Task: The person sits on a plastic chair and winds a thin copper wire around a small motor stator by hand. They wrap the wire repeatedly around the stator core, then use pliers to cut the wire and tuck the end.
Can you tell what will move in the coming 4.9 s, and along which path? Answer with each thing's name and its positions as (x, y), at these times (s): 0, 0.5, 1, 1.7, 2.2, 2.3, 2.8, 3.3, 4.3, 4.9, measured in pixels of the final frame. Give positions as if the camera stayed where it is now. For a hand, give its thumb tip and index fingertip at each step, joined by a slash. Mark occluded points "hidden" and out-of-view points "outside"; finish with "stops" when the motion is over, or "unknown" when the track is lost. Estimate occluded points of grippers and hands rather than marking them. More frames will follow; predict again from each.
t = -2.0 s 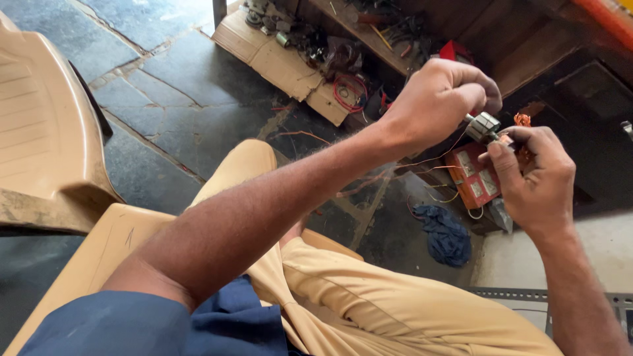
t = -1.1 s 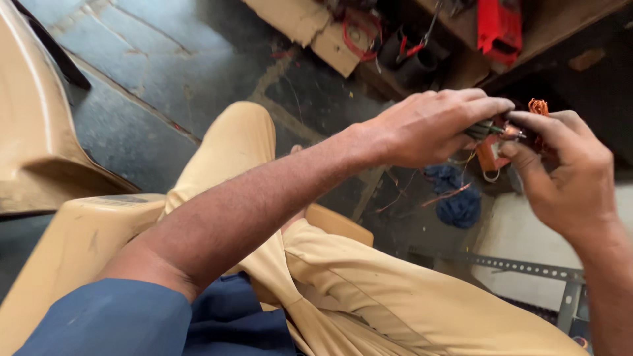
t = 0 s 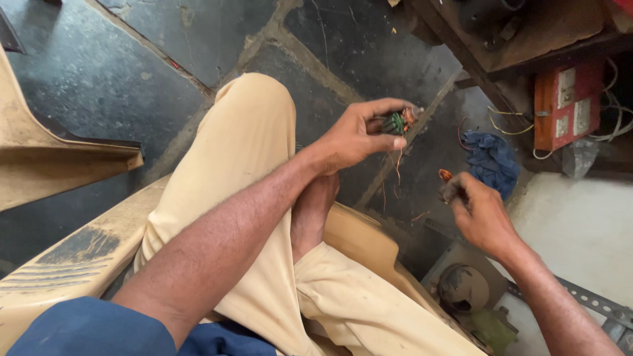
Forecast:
small motor armature with shaft: (397, 123) (398, 147) (390, 148) (379, 132) (371, 128) (370, 126) (347, 111) (343, 110) (411, 166) (405, 156)
thin copper wire strand: (399, 166) (404, 171) (407, 173) (411, 164) (449, 133) (450, 140) (447, 130) (476, 153) hidden (423, 159)
small bundle of copper wire: (445, 175) hidden hidden hidden hidden hidden hidden hidden (337, 144) (337, 144)
left hand: (402, 144)/(414, 108) (401, 170)/(413, 134) (397, 172)/(398, 131) (370, 116)/(387, 124) (387, 139)/(390, 122) (386, 140)/(389, 121) (347, 98)/(363, 100) (338, 93)/(356, 104) (399, 160)/(428, 161) (390, 148)/(419, 151)
right hand: (451, 198)/(449, 191) (400, 191)/(403, 174) (425, 187)/(407, 178) (441, 185)/(426, 171) (509, 158)/(492, 152) (523, 153)/(508, 148) (523, 160)/(515, 153) (620, 167)/(616, 159) (485, 156)/(470, 153) (430, 179)/(433, 157)

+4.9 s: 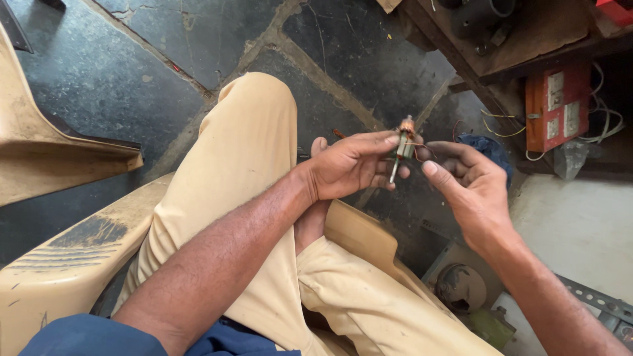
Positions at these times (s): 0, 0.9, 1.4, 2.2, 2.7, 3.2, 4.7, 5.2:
small motor armature with shaft: (405, 144) (403, 156) (398, 146) (375, 117) (375, 116) (406, 156) (392, 122) (383, 135)
thin copper wire strand: (421, 148) (434, 155) (431, 154) (433, 149) (431, 155) hidden (420, 163) (429, 150)
left hand: (390, 136)/(418, 140) (402, 180)/(416, 144) (397, 166)/(409, 135) (376, 120)/(382, 105) (372, 115)/(379, 99) (399, 165)/(416, 140) (382, 123)/(396, 108) (385, 148)/(387, 125)
right hand: (428, 167)/(431, 147) (457, 151)/(459, 150) (453, 154)/(451, 153) (469, 159)/(465, 161) (489, 226)/(499, 221) (423, 199)/(439, 147) (448, 179)/(438, 173) (499, 164)/(478, 161)

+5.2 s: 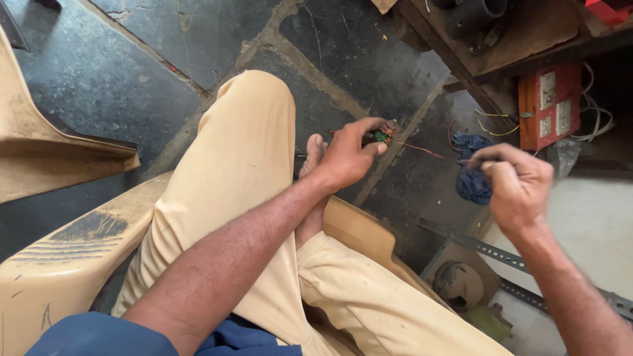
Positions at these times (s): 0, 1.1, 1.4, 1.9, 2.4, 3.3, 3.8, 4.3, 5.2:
small motor armature with shaft: (380, 135) (360, 105) (360, 102) (372, 104) (376, 107) (403, 142) (410, 158) (400, 151) (373, 130)
thin copper wire strand: (425, 150) (435, 139) (435, 138) (439, 135) (439, 136) (414, 177) (417, 192) (415, 163) (418, 175)
left hand: (382, 148)/(384, 126) (351, 102)/(363, 101) (351, 100)/(362, 98) (360, 105)/(373, 90) (364, 106)/(379, 90) (392, 142)/(409, 118) (398, 163)/(415, 138) (396, 166)/(405, 143) (380, 133)/(381, 124)
right hand: (494, 163)/(473, 161) (513, 185)/(502, 175) (514, 185)/(506, 175) (519, 188)/(511, 178) (520, 189)/(513, 181) (476, 213)/(469, 205) (419, 219)/(419, 177) (440, 180)/(428, 170) (465, 204)/(451, 205)

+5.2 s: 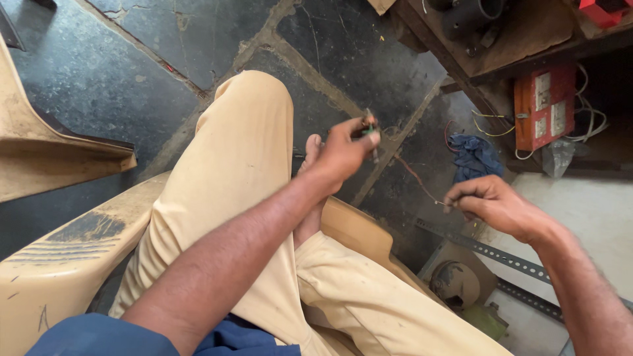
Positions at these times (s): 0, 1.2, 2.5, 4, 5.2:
small motor armature with shaft: (371, 132) (408, 159) (372, 138) (405, 161) (406, 158)
thin copper wire strand: (415, 176) (412, 189) (424, 174) (412, 191) (417, 171)
left hand: (378, 134)/(379, 125) (398, 170)/(417, 146) (378, 151)/(369, 125) (396, 176)/(417, 146) (400, 170)/(413, 145)
right hand: (461, 205)/(448, 206) (414, 208)/(433, 149) (479, 193)/(463, 194) (409, 201)/(405, 179) (431, 175)/(427, 167)

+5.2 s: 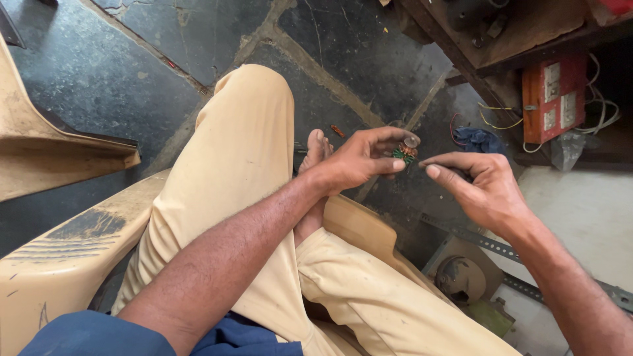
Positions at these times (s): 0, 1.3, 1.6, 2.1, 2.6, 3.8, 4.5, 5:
small motor armature with shaft: (407, 151) (388, 137) (387, 121) (394, 123) (405, 141) (384, 127) (394, 128) (383, 148)
thin copper wire strand: (417, 164) (409, 161) (423, 150) (423, 155) hidden (411, 151) (443, 140) (445, 159)
left hand: (400, 164)/(413, 138) (390, 153)/(393, 124) (386, 131)/(390, 103) (388, 129)/(399, 100) (400, 153)/(412, 121) (388, 142)/(390, 112) (382, 121)/(399, 114) (386, 160)/(392, 136)
right hand: (431, 168)/(428, 160) (429, 173)/(426, 168) (449, 166)/(443, 163) (451, 172)/(448, 166) (426, 176)/(415, 183) (436, 171)/(427, 177) (494, 158)/(484, 162) (504, 164)/(494, 169)

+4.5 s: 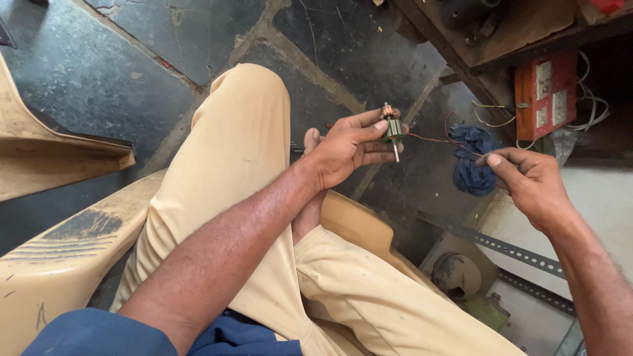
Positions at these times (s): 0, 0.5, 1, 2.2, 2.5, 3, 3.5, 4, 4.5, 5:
small motor armature with shaft: (392, 129) (381, 149) (389, 131) (393, 155) (395, 142) (401, 156) (384, 122) (374, 139) (380, 131) (384, 128)
thin copper wire strand: (440, 140) (442, 159) (454, 157) (419, 162) (408, 164) (438, 149) (434, 143) (446, 148) (455, 147) (422, 143)
left hand: (380, 122)/(397, 114) (384, 160)/(389, 137) (383, 129)/(391, 114) (393, 174)/(397, 148) (392, 143)/(398, 125) (396, 164)/(411, 138) (374, 116)/(387, 111) (385, 148)/(378, 127) (368, 120)/(390, 114) (389, 130)/(398, 106)
right hand: (490, 159)/(481, 163) (500, 164)/(490, 169) (521, 177)/(510, 185) (417, 182)/(413, 165) (437, 185)/(420, 167) (481, 148)/(475, 143) (494, 166)/(480, 160) (529, 153)/(515, 149) (546, 164)/(533, 164) (503, 178)/(509, 153)

